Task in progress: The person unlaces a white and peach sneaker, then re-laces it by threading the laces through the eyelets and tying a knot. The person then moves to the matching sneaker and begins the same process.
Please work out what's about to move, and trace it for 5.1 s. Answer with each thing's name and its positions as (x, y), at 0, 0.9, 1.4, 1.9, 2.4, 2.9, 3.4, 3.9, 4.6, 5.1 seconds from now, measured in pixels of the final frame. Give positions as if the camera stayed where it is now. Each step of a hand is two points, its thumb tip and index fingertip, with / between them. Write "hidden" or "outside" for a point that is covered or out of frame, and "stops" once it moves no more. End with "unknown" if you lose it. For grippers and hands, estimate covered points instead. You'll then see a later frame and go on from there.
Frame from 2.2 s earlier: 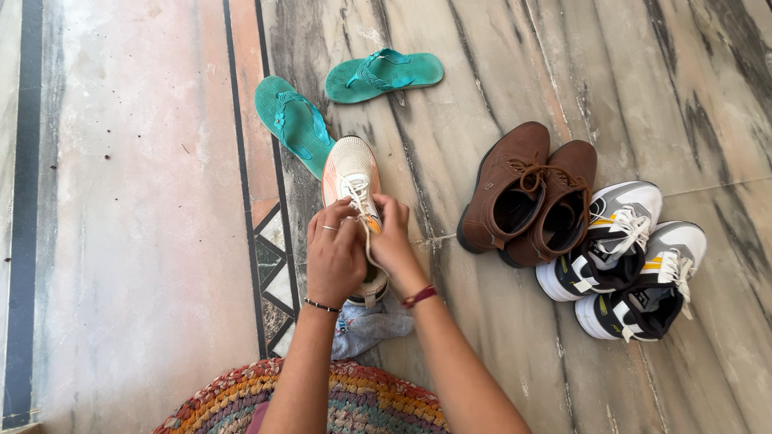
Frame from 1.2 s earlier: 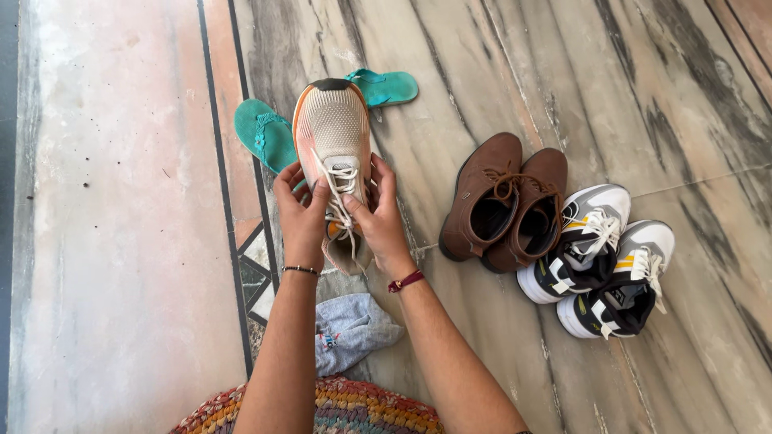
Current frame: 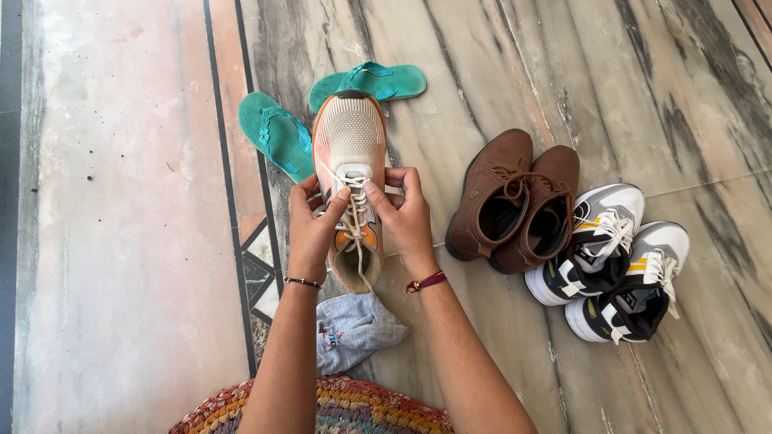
white and peach sneaker with laces: (351, 187) (353, 193) (353, 199) (359, 201) (372, 205) (387, 215) (402, 221) (408, 217) (480, 217) (588, 236)
left hand: (346, 194)/(322, 179) (343, 195)/(323, 187) (342, 192)/(326, 192) (350, 188)/(328, 194) (362, 196)/(341, 195) (379, 197)/(353, 200) (393, 206)/(377, 202) (405, 210)/(379, 197) (467, 199)/(451, 188) (587, 220)/(555, 196)
right hand: (370, 186)/(384, 176) (372, 194)/(386, 180) (368, 191)/(386, 187) (373, 194)/(392, 186) (389, 197)/(404, 194) (408, 202)/(418, 206) (411, 217)/(433, 204) (411, 218)/(440, 197) (479, 257)/(513, 197) (591, 271)/(630, 209)

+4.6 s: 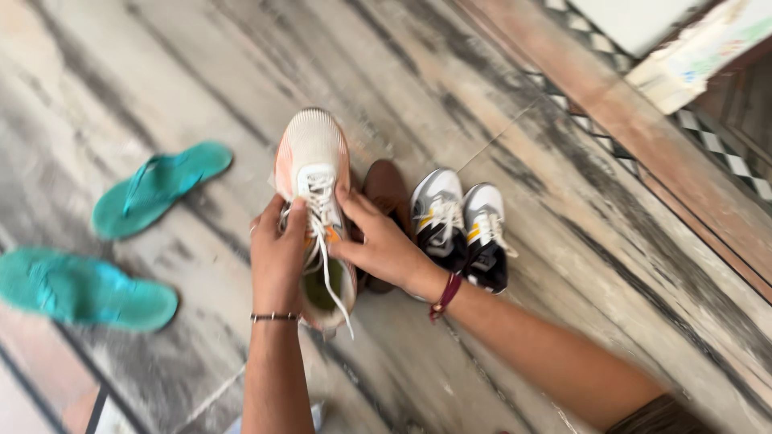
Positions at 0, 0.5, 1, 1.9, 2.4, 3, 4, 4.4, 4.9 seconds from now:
white and peach sneaker with laces: (316, 211) (407, 193) (493, 211) (529, 230) stops
left hand: (299, 200)/(285, 195) (394, 180)/(371, 170) (475, 247)/(465, 191) (503, 252)/(510, 223) (504, 258)/(513, 234) (499, 241)/(508, 217) (440, 216)/(445, 202) (389, 206)/(397, 192) (505, 242)/(516, 228)
right hand: (328, 247)/(337, 183) (413, 219)/(423, 160) (501, 228)/(508, 199) (515, 251)/(533, 228) (521, 261)/(529, 236) (507, 245)/(516, 222) (431, 236)/(437, 207) (370, 226)/(373, 197) (483, 252)/(497, 225)

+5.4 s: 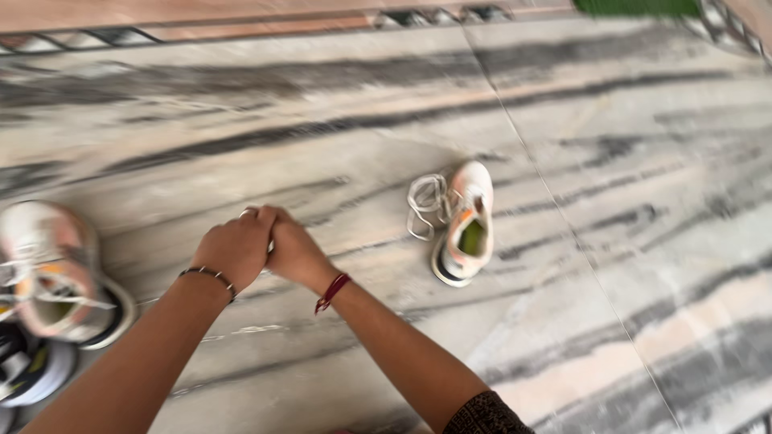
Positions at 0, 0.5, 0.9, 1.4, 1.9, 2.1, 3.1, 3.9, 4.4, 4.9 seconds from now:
white and peach sneaker without laces: (466, 224) (466, 224) (448, 195) (406, 191) (240, 219) (181, 252) (192, 224) (237, 210) (234, 219) (244, 226)
loose white shoelace: (427, 205) (427, 205) (427, 205) (371, 190) (191, 237) (128, 279) (135, 253) (163, 289) stops
left hand: (260, 242)/(263, 219) (387, 235)/(393, 216) (399, 255)/(403, 225) (348, 252)/(335, 225) (233, 289)/(214, 258) (182, 320)/(165, 284) (175, 255)/(170, 242) (249, 253)/(257, 222) (245, 261)/(257, 235) (251, 261)/(261, 239)
right hand: (255, 252)/(251, 223) (386, 240)/(385, 230) (425, 226)/(439, 196) (387, 223)/(384, 209) (228, 268)/(218, 258) (184, 309)/(165, 291) (185, 257)/(174, 230) (250, 246)/(243, 232) (249, 250)/(241, 243) (250, 252)/(248, 249)

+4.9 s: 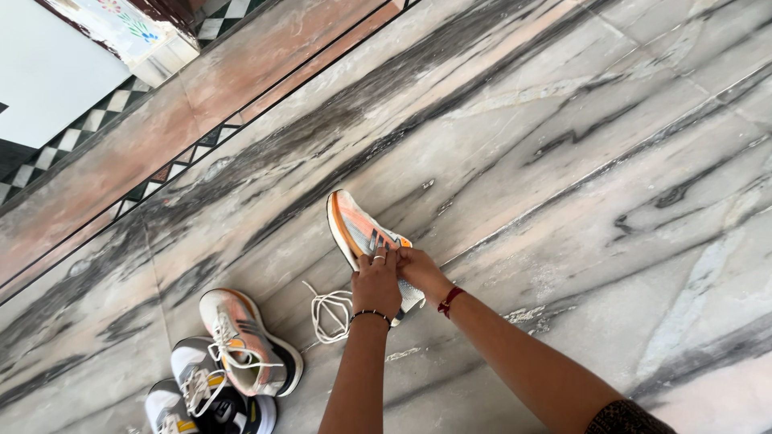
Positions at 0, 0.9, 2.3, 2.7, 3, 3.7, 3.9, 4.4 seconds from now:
white and peach sneaker without laces: (374, 250) (381, 251) (375, 265) (370, 275) (367, 274) (368, 275) (366, 274) (372, 273)
left hand: (390, 278)/(392, 255) (398, 279)/(403, 261) (383, 276)/(363, 256) (385, 295)/(338, 277) (369, 293)/(342, 288) (377, 301)/(357, 300) (374, 295)/(349, 303) (380, 298)/(368, 298)
right hand: (391, 267)/(388, 265) (401, 273)/(397, 268) (376, 269)/(372, 244) (366, 287)/(366, 256) (365, 288)/(365, 256) (371, 291)/(370, 252) stops

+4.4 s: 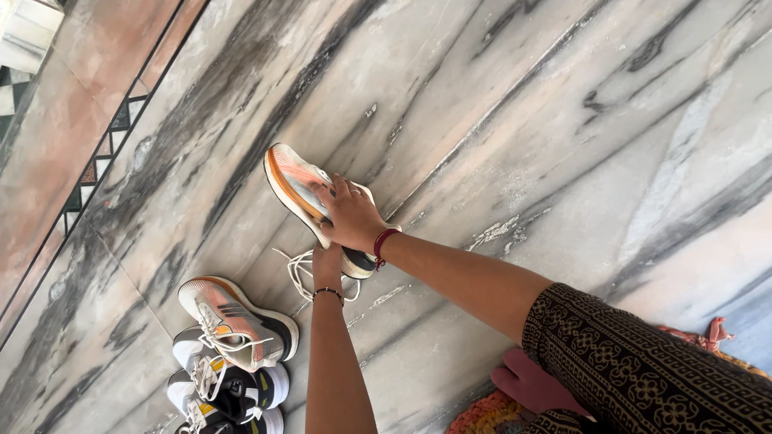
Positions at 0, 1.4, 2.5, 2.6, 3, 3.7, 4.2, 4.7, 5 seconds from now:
white and peach sneaker without laces: (322, 207) (330, 203) (324, 209) (325, 215) (326, 233) (332, 279) stops
loose white shoelace: (302, 272) (302, 272) (302, 272) (302, 272) (341, 288) (337, 338) (288, 401) (283, 377) (305, 345)
left hand: (338, 230)/(331, 232) (343, 229)/(339, 236) (339, 231)/(338, 231) (339, 234)/(335, 234) (330, 259)/(322, 252) (298, 272)/(298, 256) (266, 292)/(274, 286) (252, 311)/(250, 314) (268, 320)/(271, 314)
right hand: (325, 226)/(312, 183) (333, 221)/(320, 179) (330, 229)/(330, 181) (331, 227)/(332, 181) (329, 225)/(322, 193) (297, 287)/(273, 276) (254, 309)/(258, 289) (262, 312)/(270, 303) (278, 305)/(279, 302)

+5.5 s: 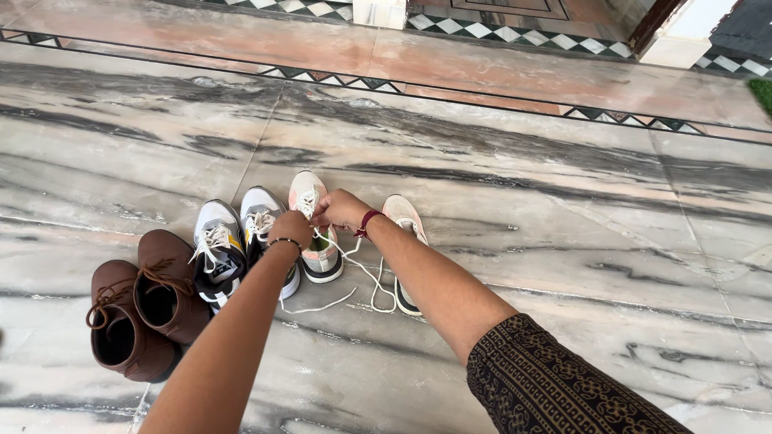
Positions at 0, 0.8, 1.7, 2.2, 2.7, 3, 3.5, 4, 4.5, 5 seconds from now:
loose white shoelace: (359, 265) (364, 263) (354, 222) (335, 218) (288, 175) (324, 200) (370, 175) (443, 208) (430, 209) (446, 207)
left hand: (305, 227)/(301, 225) (315, 218)/(318, 224) (328, 196)/(316, 210) (305, 200)/(300, 205) (322, 180)/(320, 196) (299, 204)/(301, 214) (284, 191)/(287, 197) (350, 193)/(351, 201) (373, 208)/(366, 212) (388, 249)/(379, 229)
right hand: (312, 222)/(313, 223) (313, 210)/(312, 212) (323, 205)/(328, 211) (353, 231)/(360, 242) (324, 173)/(316, 180) (356, 171)/(355, 177) (412, 151)/(430, 122) (360, 207)/(346, 200) (406, 190)/(406, 192) (389, 217)/(389, 225)

